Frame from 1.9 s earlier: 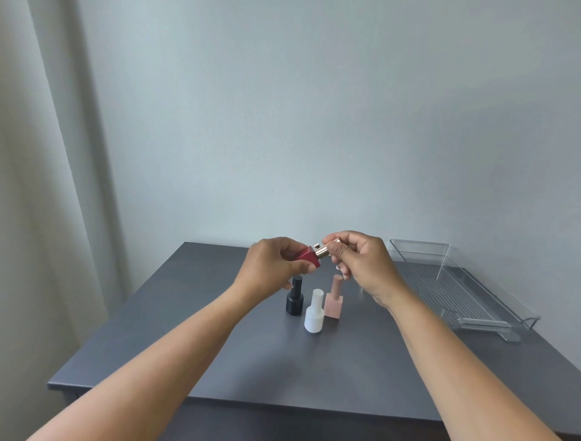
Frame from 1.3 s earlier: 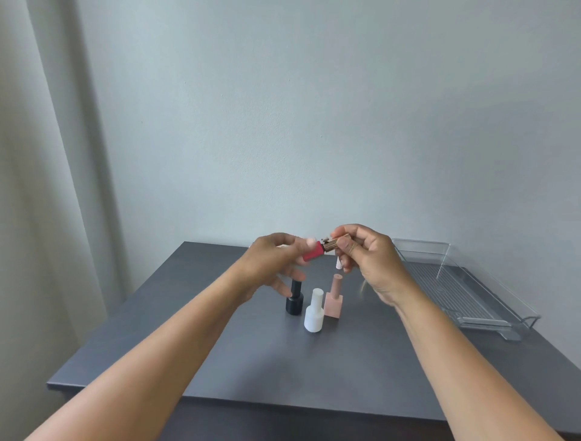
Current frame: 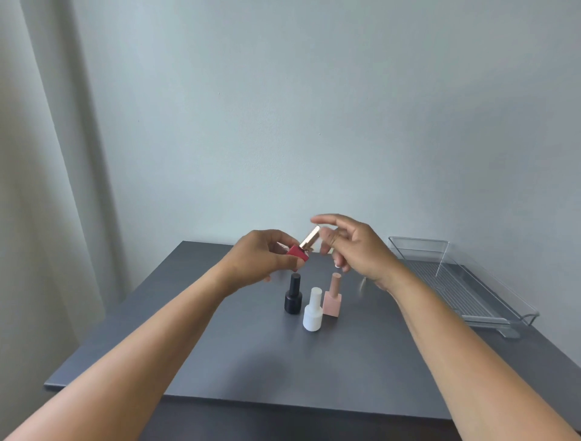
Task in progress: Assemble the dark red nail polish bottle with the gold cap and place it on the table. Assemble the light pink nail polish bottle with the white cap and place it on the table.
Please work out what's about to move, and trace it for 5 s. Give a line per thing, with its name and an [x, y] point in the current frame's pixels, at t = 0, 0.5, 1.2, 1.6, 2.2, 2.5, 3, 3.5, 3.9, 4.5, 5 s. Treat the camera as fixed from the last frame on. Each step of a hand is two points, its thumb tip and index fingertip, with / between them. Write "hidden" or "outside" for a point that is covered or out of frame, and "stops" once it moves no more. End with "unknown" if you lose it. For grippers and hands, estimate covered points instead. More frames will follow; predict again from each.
dark red nail polish bottle: [297, 254] [270, 291] [273, 301] stops
rose gold nail polish cap: [310, 238] [272, 271] [274, 281] [273, 281] [273, 281] [273, 281] [273, 281] [273, 281] [273, 281] [273, 281] hidden
light pink round nail polish bottle: hidden [252, 252] [252, 252] [252, 252] [253, 252] [258, 239] [279, 236] [283, 242] [285, 246] [295, 253] [297, 255]
white ribbed brush cap: hidden [339, 254] [339, 254] [335, 256] [332, 257] [333, 250] [329, 226] [327, 238] [324, 239] [320, 245] [323, 251]
left hand: [302, 259]/[302, 250] [274, 299]/[268, 288] [276, 310]/[272, 295] [252, 267]/[252, 257] [257, 254]/[252, 253] [265, 240]/[257, 238] [286, 245]/[283, 232] [291, 251]/[288, 239] [293, 255]/[296, 241] [303, 265]/[297, 250] [303, 266]/[300, 252]
right hand: [321, 227]/[310, 221] [359, 252]/[352, 252] [336, 256]/[339, 259] [337, 253]/[337, 262] [330, 252]/[333, 256] [329, 246]/[333, 246] [335, 227]/[332, 222] [334, 236]/[330, 234] [328, 235]/[324, 231] [329, 237]/[326, 233] [329, 246]/[324, 243]

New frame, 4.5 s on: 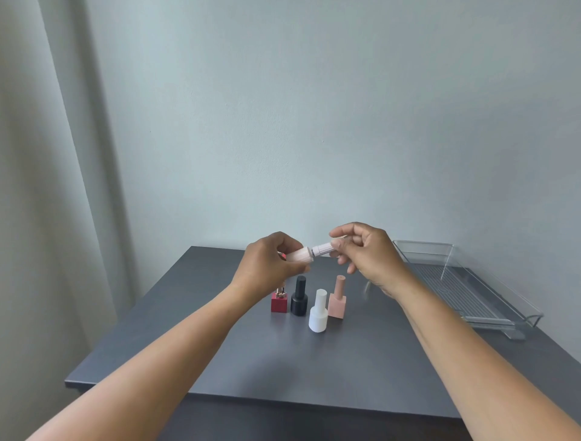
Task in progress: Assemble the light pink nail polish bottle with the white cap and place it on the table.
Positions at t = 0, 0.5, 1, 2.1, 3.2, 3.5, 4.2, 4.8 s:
light pink round nail polish bottle: [300, 256] [302, 258] [304, 261] [302, 259] [301, 264] [303, 265] [312, 269] [315, 271]
white ribbed brush cap: [324, 248] [327, 254] [332, 257] [329, 255] [327, 258] [330, 261] [329, 256] [330, 256]
left hand: [308, 268]/[303, 253] [309, 269]/[305, 255] [310, 273]/[309, 259] [307, 271]/[304, 258] [308, 275]/[305, 261] [310, 275]/[311, 256] [318, 276]/[318, 271] [319, 277]/[321, 272]
right hand: [333, 240]/[330, 237] [333, 249]/[328, 247] [337, 228]/[342, 261] [335, 231]/[338, 258] [328, 252]/[331, 249] [330, 259]/[327, 260] [333, 245]/[327, 248] [335, 242]/[326, 250]

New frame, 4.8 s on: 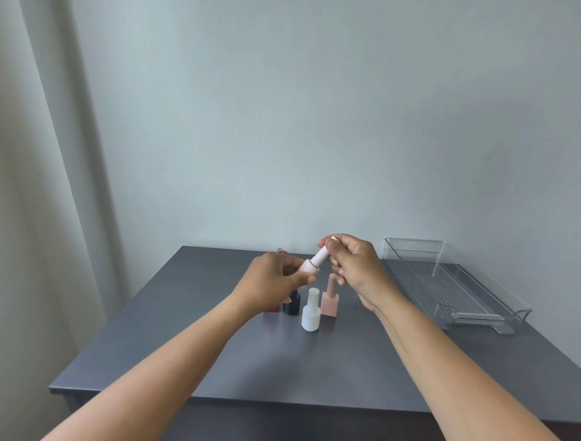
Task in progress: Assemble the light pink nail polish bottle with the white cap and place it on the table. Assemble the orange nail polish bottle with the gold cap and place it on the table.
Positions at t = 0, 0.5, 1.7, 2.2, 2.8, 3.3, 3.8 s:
light pink round nail polish bottle: [307, 269] [306, 269] [288, 318] stops
white ribbed brush cap: [322, 254] [320, 255] [289, 293] stops
orange square nail polish bottle: [281, 252] [281, 252] [281, 252] [281, 252] [279, 252] [275, 249] [278, 229]
yellow gold brush cap: hidden hidden [366, 264] [364, 270] [350, 261] [345, 255] [329, 226]
left hand: [311, 276]/[313, 270] [313, 277]/[311, 268] [289, 323]/[288, 306] [262, 247]/[257, 248] [287, 263]/[275, 258] [276, 255]/[269, 252] [281, 238]/[279, 227]
right hand: [327, 240]/[318, 248] [322, 240]/[316, 246] [360, 268]/[371, 269] [362, 266]/[365, 276] [345, 259]/[347, 264] [341, 252]/[342, 256] [332, 228]/[328, 223]

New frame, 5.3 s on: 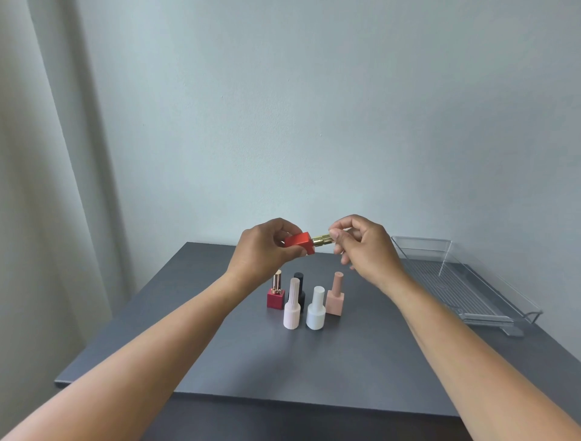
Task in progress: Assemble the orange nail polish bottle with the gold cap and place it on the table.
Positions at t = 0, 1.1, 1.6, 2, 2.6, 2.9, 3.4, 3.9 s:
orange square nail polish bottle: [300, 244] [302, 247] [300, 244] [301, 248] [304, 250] [311, 253] [317, 264] [316, 265]
left hand: [306, 252]/[302, 237] [309, 253]/[305, 237] [307, 250]/[303, 234] [309, 252]/[304, 239] [308, 253]/[304, 237] [313, 257]/[308, 241] [321, 259]/[325, 259] [324, 262]/[326, 258]

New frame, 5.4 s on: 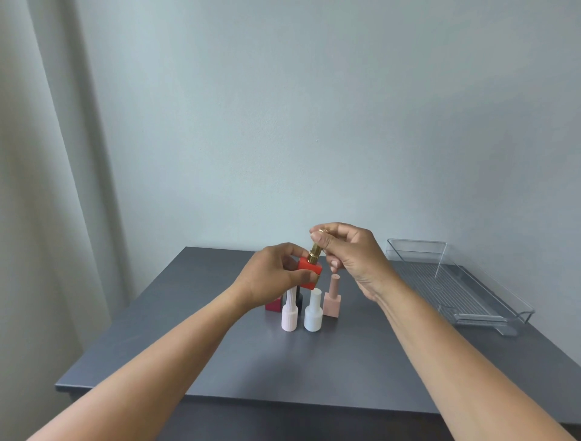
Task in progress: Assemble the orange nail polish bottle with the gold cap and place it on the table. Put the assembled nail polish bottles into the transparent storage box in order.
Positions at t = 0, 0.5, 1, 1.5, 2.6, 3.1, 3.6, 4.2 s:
orange square nail polish bottle: [308, 274] [280, 284] [269, 319] [270, 322] [422, 257] [437, 249] [425, 253] [425, 255]
yellow gold brush cap: [316, 250] [284, 253] [271, 294] [270, 296] [425, 226] [437, 228] [429, 236] [429, 238]
white nail polish bottle: [313, 313] [313, 313] [313, 313] [313, 314] [467, 251] [468, 249] [446, 248] [445, 251]
left hand: [317, 274]/[312, 261] [289, 287]/[285, 272] [276, 322]/[269, 307] [282, 309]/[276, 294] [430, 234]/[422, 233] [441, 239]/[431, 236] [428, 243]/[425, 241] [432, 239]/[428, 233]
right hand: [312, 232]/[310, 232] [317, 258]/[318, 258] [311, 306]/[315, 299] [310, 305]/[316, 302] [467, 242]/[467, 239] [467, 245]/[467, 241] [443, 242]/[445, 240] [442, 242]/[440, 241]

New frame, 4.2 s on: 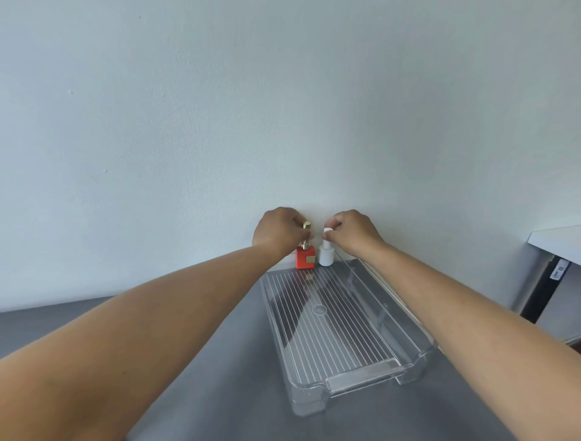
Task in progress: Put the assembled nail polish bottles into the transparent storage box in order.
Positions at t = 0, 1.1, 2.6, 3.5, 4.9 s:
light pink round nail polish bottle: outside outside outside [267, 252] [266, 261]
white ribbed brush cap: hidden hidden outside [258, 227] [264, 236]
peach square nail polish bottle: [72, 432] [72, 432] [84, 434] [294, 248] [282, 255]
left hand: [311, 234]/[305, 226] [258, 207]/[264, 209] outside [260, 232]/[260, 231] [266, 238]/[262, 224]
right hand: [326, 234]/[324, 233] [336, 213]/[325, 210] [106, 375]/[106, 383] [304, 232]/[299, 228] [286, 231]/[288, 223]

